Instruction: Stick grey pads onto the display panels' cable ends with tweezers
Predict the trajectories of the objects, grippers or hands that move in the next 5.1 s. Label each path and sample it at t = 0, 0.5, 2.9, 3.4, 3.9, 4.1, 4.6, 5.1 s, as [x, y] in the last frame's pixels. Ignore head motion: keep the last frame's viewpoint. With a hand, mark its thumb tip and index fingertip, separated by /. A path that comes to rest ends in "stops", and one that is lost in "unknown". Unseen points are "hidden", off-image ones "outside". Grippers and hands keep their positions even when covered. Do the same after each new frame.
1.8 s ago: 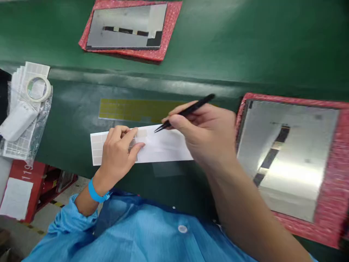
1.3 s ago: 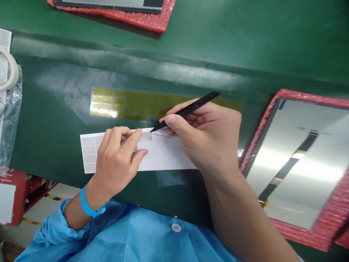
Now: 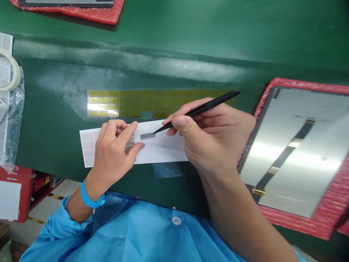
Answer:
black tweezers: [197, 111] hidden hidden hidden hidden outside outside outside
small grey pad: [148, 135] outside hidden hidden [300, 191] [321, 194] [327, 194] [342, 198]
left hand: [139, 140]/[138, 124] [154, 139]/[169, 121] [270, 196]/[290, 192] [274, 199]/[293, 191] [276, 202]/[300, 186] [279, 203]/[303, 187] outside/[344, 194] outside/[339, 197]

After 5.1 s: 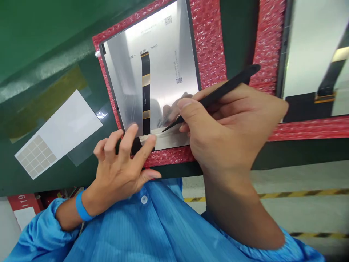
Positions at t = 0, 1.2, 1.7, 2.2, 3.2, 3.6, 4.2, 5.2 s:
black tweezers: [213, 98] [187, 79] hidden hidden hidden outside outside [283, 91]
display panel on red bubble wrap: [152, 79] [142, 111] [108, 131] outside [9, 47] outside outside outside
display panel on red bubble wrap: [319, 62] [319, 62] [319, 62] [319, 62] [319, 62] [319, 62] [296, 15] [195, 64]
left hand: [164, 179]/[150, 138] [122, 113]/[114, 112] [112, 113]/[113, 119] outside/[27, 116] outside [64, 152]/[58, 141] [113, 142]/[123, 132] [154, 151]/[152, 129]
right hand: [179, 100]/[181, 110] [190, 90]/[191, 106] unknown

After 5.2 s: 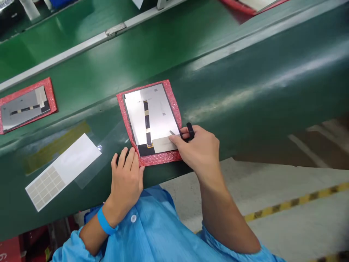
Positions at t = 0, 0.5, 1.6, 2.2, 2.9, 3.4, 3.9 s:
black tweezers: [190, 131] [185, 133] [93, 120] [95, 119] [144, 125] [160, 128] [159, 125]
display panel on red bubble wrap: [152, 120] [147, 124] [145, 117] stops
small yellow tape piece: hidden hidden [92, 135] [94, 135] [137, 143] [147, 147] [147, 148]
left hand: [141, 166]/[138, 152] [134, 166]/[138, 156] [89, 141]/[87, 134] [91, 142]/[89, 134] [85, 144]/[84, 137] [133, 155]/[136, 147] [134, 155]/[136, 148]
right hand: [172, 135]/[179, 135] [172, 137]/[178, 138] [86, 121]/[91, 122] [88, 121]/[93, 122] [132, 125]/[140, 126] [150, 125]/[154, 126] [150, 125]/[151, 127]

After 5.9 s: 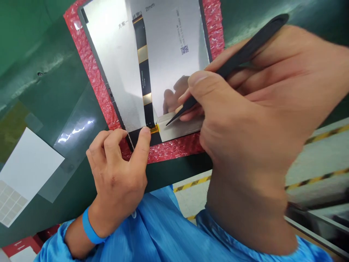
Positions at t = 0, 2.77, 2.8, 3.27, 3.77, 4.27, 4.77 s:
black tweezers: hidden hidden hidden hidden hidden [11, 228] [27, 201]
small yellow tape piece: [154, 129] [160, 134] stops
left hand: [132, 148]/[147, 130] [128, 151]/[132, 131] [130, 152]/[134, 132] [134, 166]/[139, 147] [79, 244]/[73, 222] [42, 225]/[35, 213] [50, 203]/[42, 194]

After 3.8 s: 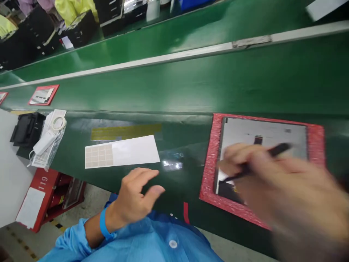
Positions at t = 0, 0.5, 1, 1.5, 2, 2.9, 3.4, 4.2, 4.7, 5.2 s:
black tweezers: [256, 163] [122, 154] [119, 150] [117, 150] [141, 154] [297, 165] [283, 169] [281, 168] stops
small grey pad: hidden [112, 163] [112, 163] [112, 162] [127, 166] [241, 177] [229, 182] stops
left hand: [159, 184]/[159, 175] [113, 168]/[112, 160] [112, 163]/[112, 155] [111, 163]/[112, 155] [105, 156]/[109, 148] [203, 175]/[210, 169] [206, 177]/[214, 172] [206, 178]/[214, 172] [207, 178]/[215, 174] [204, 177]/[218, 176]
right hand: [244, 147]/[233, 160] [115, 153]/[121, 158] [112, 149]/[120, 153] [110, 148]/[118, 153] [137, 150]/[143, 155] [274, 154]/[298, 162] [259, 160]/[277, 169] [258, 163]/[279, 168] [256, 160]/[280, 166] [254, 157]/[276, 168]

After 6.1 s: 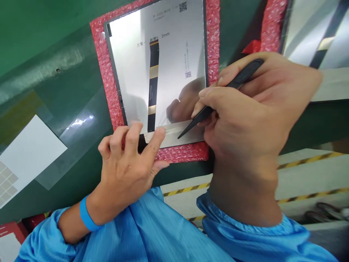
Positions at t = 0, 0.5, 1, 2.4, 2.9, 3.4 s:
black tweezers: [221, 98] [216, 97] [202, 100] hidden hidden outside
display panel on red bubble wrap: [159, 76] [159, 76] [159, 76] [46, 8] outside hidden
display panel on red bubble wrap: [316, 40] [316, 40] [316, 40] [316, 40] [316, 40] outside
left hand: [163, 158]/[160, 132] [154, 163]/[160, 137] [156, 162]/[157, 133] outside outside outside
right hand: [193, 90]/[219, 92] [197, 96]/[216, 90] [191, 95]/[208, 86] [190, 81]/[183, 95] [210, 81]/[197, 100] outside/[333, 49]

